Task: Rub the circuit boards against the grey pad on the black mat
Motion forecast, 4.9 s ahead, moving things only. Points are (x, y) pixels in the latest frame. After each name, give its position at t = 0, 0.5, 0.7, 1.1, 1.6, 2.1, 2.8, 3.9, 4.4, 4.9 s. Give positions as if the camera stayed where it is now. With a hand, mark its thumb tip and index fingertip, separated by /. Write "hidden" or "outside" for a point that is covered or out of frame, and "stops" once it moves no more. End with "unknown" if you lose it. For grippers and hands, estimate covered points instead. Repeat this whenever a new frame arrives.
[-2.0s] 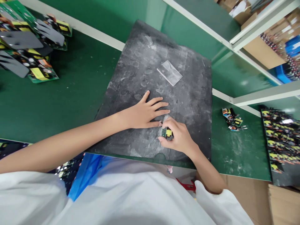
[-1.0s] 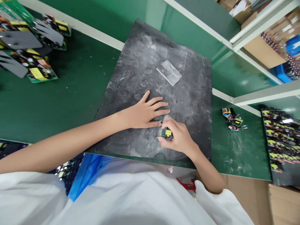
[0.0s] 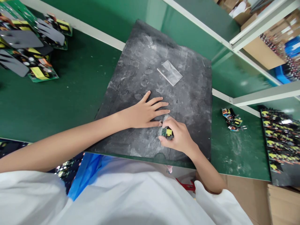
small green circuit board with yellow transformer: (167, 133) (168, 132) (168, 132) (167, 131) (166, 137) (173, 126) (172, 128) (168, 131) stops
right hand: (161, 136)/(164, 130) (161, 136)/(164, 131) (161, 135)/(164, 130) (160, 136)/(163, 130) (162, 134)/(165, 131) (164, 128)/(167, 127) (164, 130)/(167, 127) (161, 130)/(165, 128) (160, 133)/(164, 129) (160, 134)/(163, 130)

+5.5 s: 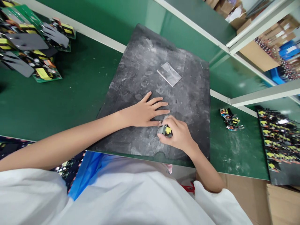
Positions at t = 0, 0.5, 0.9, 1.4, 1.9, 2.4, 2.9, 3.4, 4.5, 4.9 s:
small green circuit board with yellow transformer: (167, 131) (173, 124) (170, 127) (163, 139) (172, 126) (164, 141) (169, 130) (180, 127) (161, 141) (164, 136)
right hand: (160, 133)/(163, 127) (164, 126)/(167, 124) (162, 130)/(165, 127) (160, 134)/(163, 129) (161, 131)/(165, 127) (160, 137)/(163, 132) (161, 134)/(163, 131) (186, 119)/(180, 123) (155, 143)/(158, 138) (157, 138)/(161, 133)

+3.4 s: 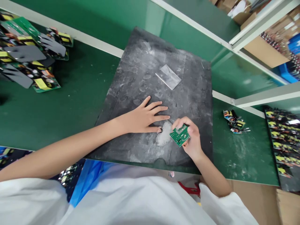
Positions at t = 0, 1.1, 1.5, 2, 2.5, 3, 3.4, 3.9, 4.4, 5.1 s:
small green circuit board with yellow transformer: (180, 135) (161, 149) (164, 143) (164, 142) (166, 139) (164, 142) (165, 141) (164, 142) (167, 138) (169, 136)
right hand: (186, 127)/(180, 129) (154, 151)/(158, 145) (156, 146)/(161, 141) (156, 145)/(161, 140) (158, 143)/(161, 137) (156, 144)/(159, 139) (157, 142)/(161, 138) (157, 142)/(162, 138) (160, 141)/(164, 137) (163, 140)/(166, 134)

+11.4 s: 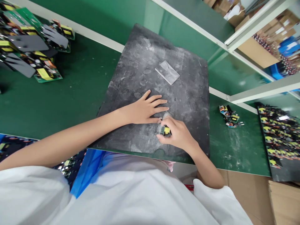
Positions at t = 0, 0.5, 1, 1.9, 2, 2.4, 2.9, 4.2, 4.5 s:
small green circuit board with yellow transformer: (166, 131) (173, 124) (162, 135) (159, 140) (164, 133) (163, 133) (160, 138) (167, 129) (168, 129)
right hand: (159, 134)/(163, 130) (168, 125)/(171, 122) (156, 135)/(161, 130) (154, 137)/(158, 133) (155, 135)/(159, 132) (155, 136)/(159, 132) (153, 139)/(158, 135) (159, 130)/(164, 127) (159, 130)/(164, 126)

